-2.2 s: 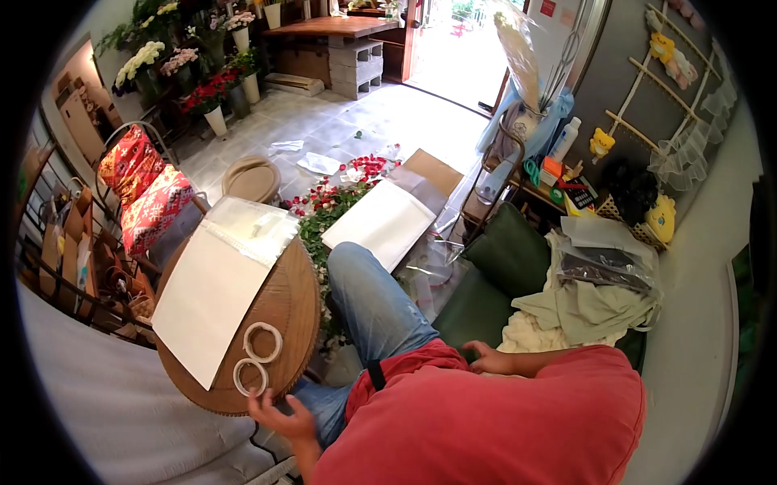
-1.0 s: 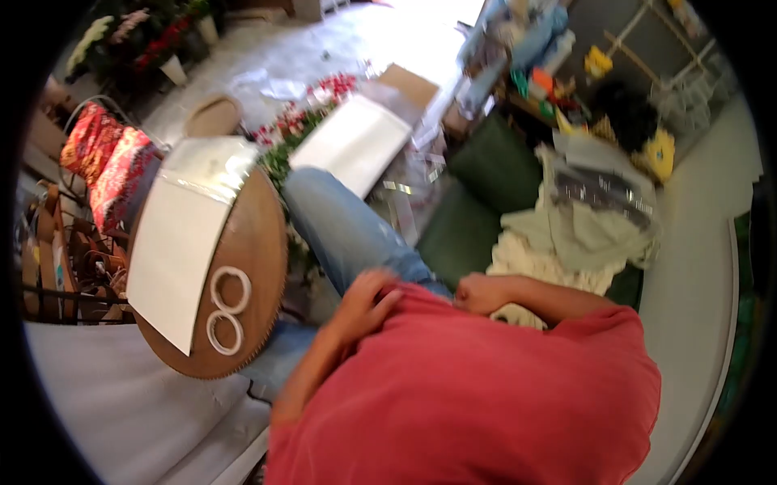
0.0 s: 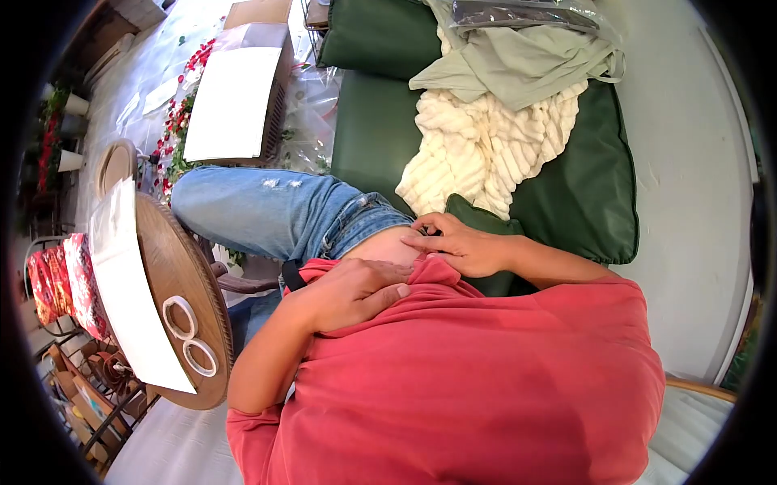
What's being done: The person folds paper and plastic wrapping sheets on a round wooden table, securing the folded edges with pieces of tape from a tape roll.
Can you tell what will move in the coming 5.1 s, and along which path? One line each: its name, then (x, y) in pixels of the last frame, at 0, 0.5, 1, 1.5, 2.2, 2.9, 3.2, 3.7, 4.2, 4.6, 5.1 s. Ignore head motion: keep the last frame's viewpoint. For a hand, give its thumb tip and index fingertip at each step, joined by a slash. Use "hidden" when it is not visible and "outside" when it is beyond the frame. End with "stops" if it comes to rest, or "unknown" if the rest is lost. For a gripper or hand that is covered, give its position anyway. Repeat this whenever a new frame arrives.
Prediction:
white tape roll: (199, 358) (199, 358) (199, 358) (199, 358) (199, 358) (199, 358) (199, 358) (203, 368) (176, 413) (181, 402) (172, 393)
left hand: (402, 292)/(412, 279) (399, 285)/(407, 278) (389, 273)/(399, 255) (285, 209)/(278, 205) (353, 361)/(350, 362) (363, 371)/(362, 375) (319, 390)/(315, 391) (214, 362)/(203, 375) (176, 404)/(180, 419) (181, 394)/(185, 410) (174, 385)/(176, 399)
right hand: (433, 263)/(406, 243) (434, 251)/(406, 232) (424, 237)/(427, 236) (370, 116)/(377, 134) (382, 169)/(383, 167) (174, 247)/(194, 226) (173, 256)/(188, 253) (183, 264)/(199, 259) (195, 330)/(169, 325) (171, 315)/(149, 314) (153, 282)/(139, 279)

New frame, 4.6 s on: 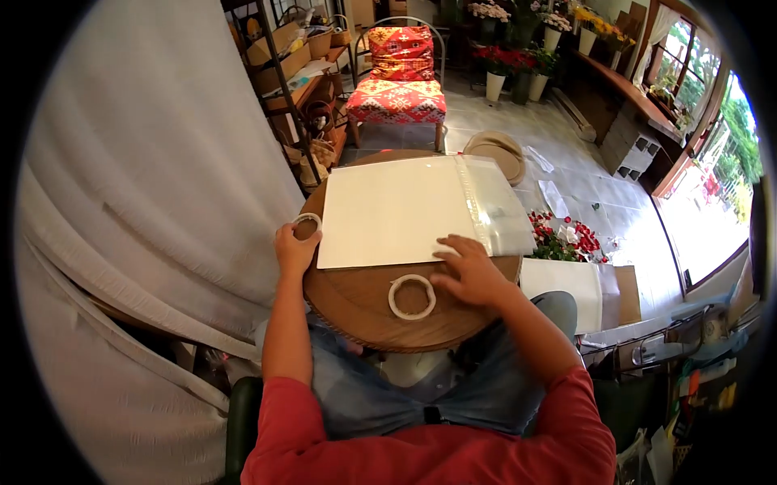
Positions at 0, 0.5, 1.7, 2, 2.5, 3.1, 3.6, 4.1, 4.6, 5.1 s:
white tape roll: (306, 227) (322, 225) (560, 442) (562, 442) (565, 441) (568, 440) (568, 440) (568, 440) hidden hidden
white tape roll: (412, 297) (412, 297) (412, 297) (412, 297) (412, 297) (412, 297) (412, 297) (421, 302) (398, 306) (400, 309)
stack of white paper and plastic sheets: (419, 210) (426, 211) (455, 226) (438, 214) (429, 211) (434, 205) (422, 201) stops
left hand: (317, 233)/(295, 227) (332, 234)/(313, 226) (396, 298)/(396, 278) (364, 267)/(354, 247) (357, 267)/(334, 240) (405, 292)/(395, 256) (435, 333)/(440, 296) (432, 329)/(438, 284) (409, 324)/(408, 288) (410, 327)/(407, 290)
right hand: (435, 289)/(434, 257) (455, 260)/(458, 241) (565, 439)/(572, 434) (571, 323)/(579, 312) (519, 220)/(519, 219) (512, 218)/(513, 228) (463, 246)/(470, 213) (446, 251)/(445, 248) (455, 259)/(451, 251) (436, 246)/(434, 231)

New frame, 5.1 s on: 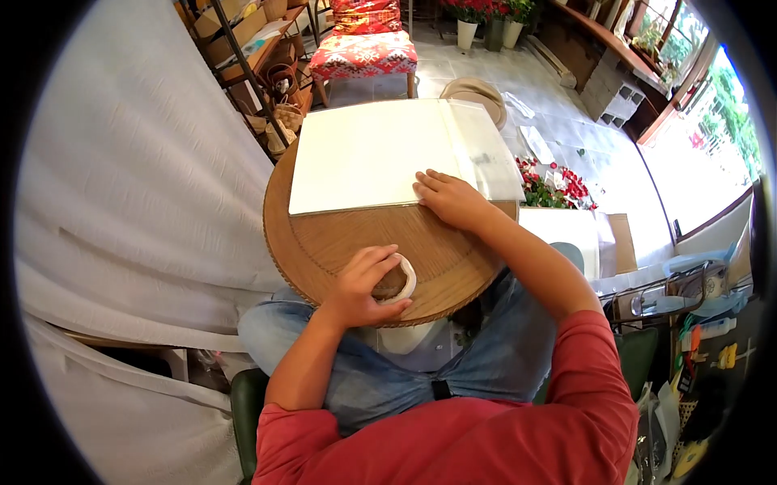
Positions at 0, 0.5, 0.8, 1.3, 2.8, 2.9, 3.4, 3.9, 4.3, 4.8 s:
white tape roll: (392, 279) (389, 282) (390, 283) (390, 284) (392, 265) (381, 240) (379, 238) (405, 300) (406, 289) (419, 303)
single white wrapping sheet: hidden hidden hidden hidden hidden (389, 197) (380, 193) (388, 227) (393, 234) (393, 234)
left hand: (406, 298)/(398, 258) (402, 302)/(396, 262) (403, 305)/(398, 264) (404, 304)/(398, 264) (408, 282)/(401, 237) (401, 254)/(384, 211) (397, 247)/(371, 208) (421, 321)/(414, 272) (417, 305)/(403, 258) (431, 321)/(410, 276)
right hand: (424, 201)/(419, 186) (429, 195)/(426, 189) (427, 196)/(425, 187) (427, 200)/(430, 196) (419, 186)/(429, 187) (419, 186)/(429, 187) (424, 188)/(428, 184) (445, 258)/(444, 251) (437, 286)/(433, 249) (422, 344)/(419, 309)

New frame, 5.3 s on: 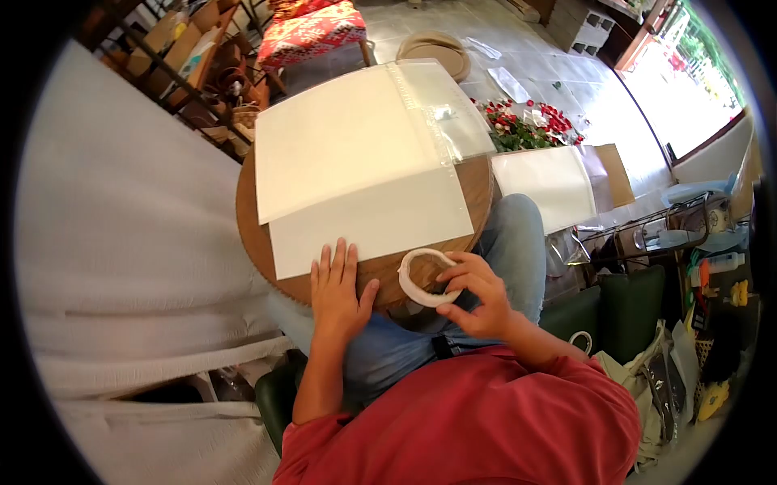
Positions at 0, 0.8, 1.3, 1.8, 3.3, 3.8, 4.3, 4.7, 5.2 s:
white tape roll: (430, 276) (406, 252) (403, 283) (374, 211) (398, 293) (487, 236) (492, 219) (488, 239) (488, 241)
left hand: (376, 282)/(355, 248) (369, 289)/(344, 258) (377, 288)/(349, 262) (362, 284)/(346, 258) (367, 311)/(365, 304) (299, 278)/(300, 282) (285, 274)/(284, 281) (280, 278)/(279, 284) (280, 281)/(278, 286)
right hand: (437, 306)/(450, 289) (421, 278)/(427, 262) (414, 313)/(424, 297) (391, 235)/(396, 217) (391, 328)/(392, 315) (466, 238)/(467, 238) (474, 217)/(483, 215) (460, 220)/(475, 221) (455, 221)/(469, 221)

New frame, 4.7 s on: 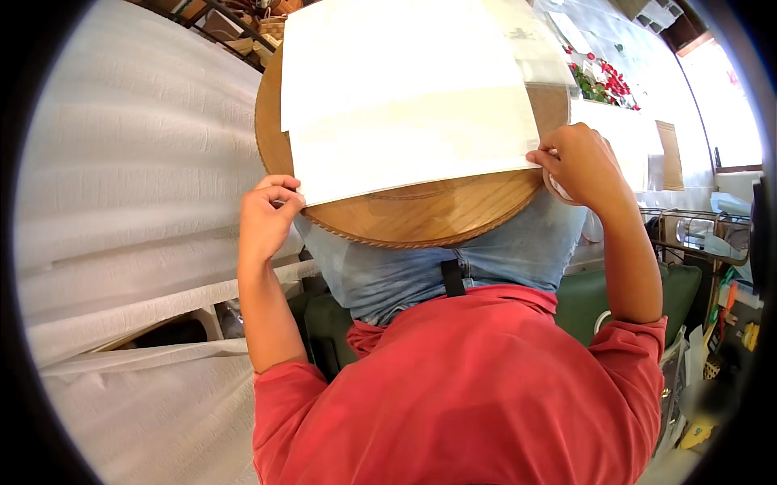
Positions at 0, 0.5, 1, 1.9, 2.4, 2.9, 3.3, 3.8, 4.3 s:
left hand: (300, 199)/(298, 206) (300, 202)/(296, 208) (300, 201)/(296, 208) (301, 202)/(289, 210) (300, 203)/(296, 195) (312, 216)/(324, 190) (319, 223)/(318, 191) (360, 201)/(342, 167) (497, 214)/(491, 148)

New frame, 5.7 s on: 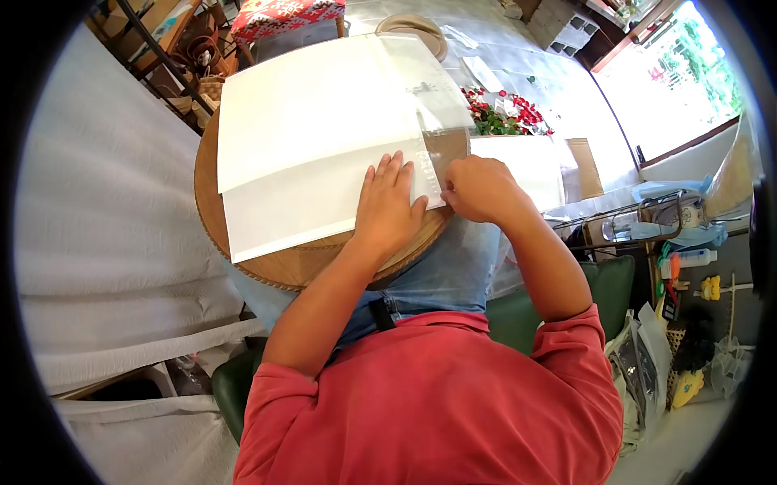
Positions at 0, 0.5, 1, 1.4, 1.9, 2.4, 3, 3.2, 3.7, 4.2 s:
white tape roll: hidden hidden (469, 197) (469, 271) (465, 292) stops
single white wrapping sheet: (330, 189) (330, 189) (330, 189) (330, 189) (339, 187) (449, 169) (524, 168) (523, 171) (511, 180) (512, 177)
left hand: (421, 199)/(408, 164) (432, 197)/(406, 154) (432, 196)/(400, 145) (401, 198)/(392, 175) (364, 226)/(359, 205) (384, 242)/(377, 214) (388, 248)/(384, 212) (386, 247)/(382, 212) (390, 247)/(388, 210) (387, 242)/(383, 206)
right hand: (447, 192)/(458, 193) (450, 199)/(457, 202) (455, 203)/(455, 203) (453, 283)/(456, 257) (474, 187)/(477, 189) (560, 178)/(557, 178) (567, 191)/(567, 192) (559, 196)/(560, 200) (546, 206)/(544, 211) (541, 193)/(546, 198)

